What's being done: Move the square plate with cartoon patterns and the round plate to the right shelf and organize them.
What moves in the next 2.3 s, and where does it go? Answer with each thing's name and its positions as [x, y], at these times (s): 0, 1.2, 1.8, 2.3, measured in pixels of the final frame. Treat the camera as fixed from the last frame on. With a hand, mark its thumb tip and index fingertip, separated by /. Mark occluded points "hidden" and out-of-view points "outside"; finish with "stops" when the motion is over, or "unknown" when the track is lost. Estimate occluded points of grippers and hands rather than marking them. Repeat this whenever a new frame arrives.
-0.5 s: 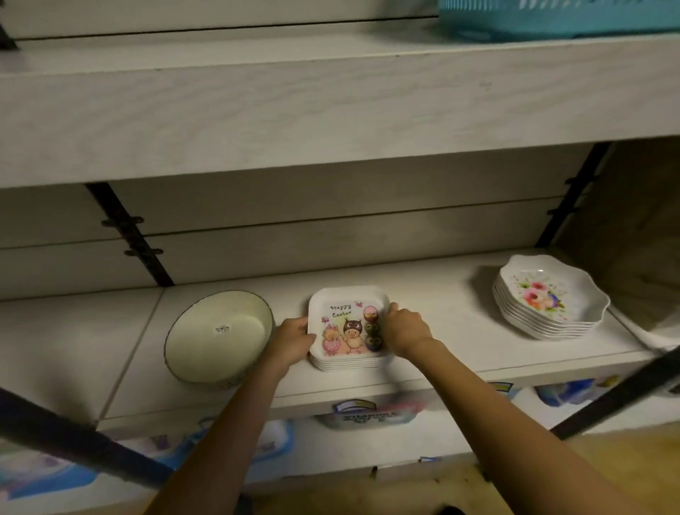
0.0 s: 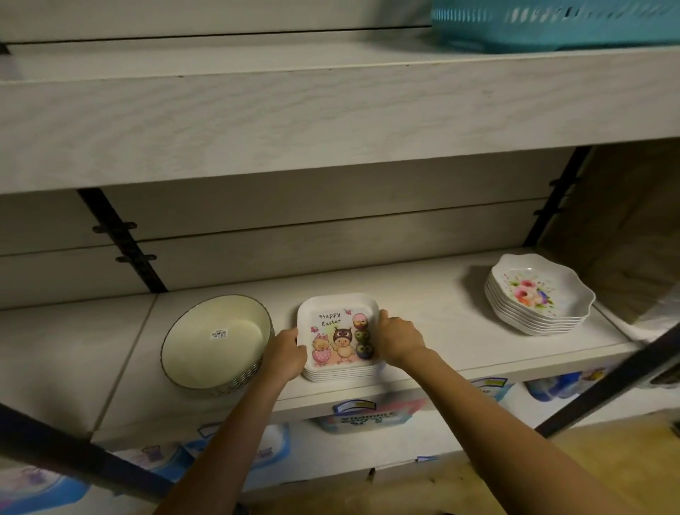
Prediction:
stack of scalloped floral plates: [540, 293] [550, 287] [494, 298] [487, 307]
left hand: [300, 346]/[305, 334] [505, 291]/[502, 286] [447, 307]/[454, 304] [441, 313]/[449, 312]
right hand: [379, 333]/[383, 318] [579, 291]/[566, 285] [517, 298]/[505, 291] [514, 305]/[502, 298]

